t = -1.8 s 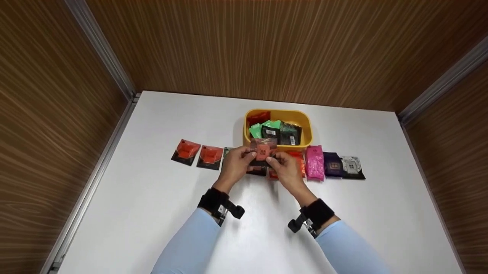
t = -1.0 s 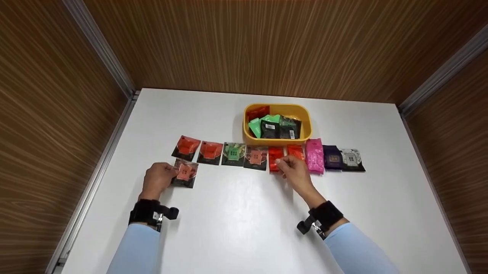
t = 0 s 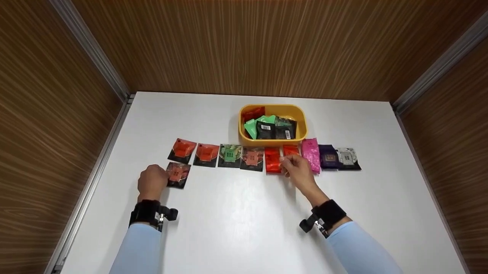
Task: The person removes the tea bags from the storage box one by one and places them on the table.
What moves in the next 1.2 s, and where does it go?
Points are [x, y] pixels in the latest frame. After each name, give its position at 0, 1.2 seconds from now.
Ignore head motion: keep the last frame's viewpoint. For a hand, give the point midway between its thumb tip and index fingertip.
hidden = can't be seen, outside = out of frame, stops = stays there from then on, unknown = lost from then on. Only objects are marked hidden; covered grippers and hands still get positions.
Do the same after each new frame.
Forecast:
left hand: [169, 174] [258, 134]
right hand: [285, 158] [278, 126]

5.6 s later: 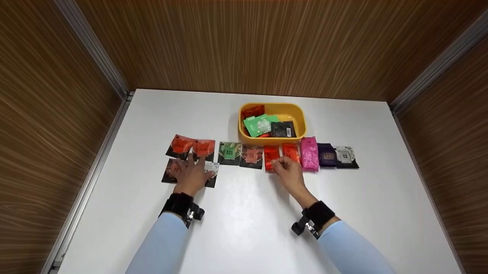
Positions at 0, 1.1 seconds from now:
left hand: [214, 161] [256, 136]
right hand: [277, 162] [290, 124]

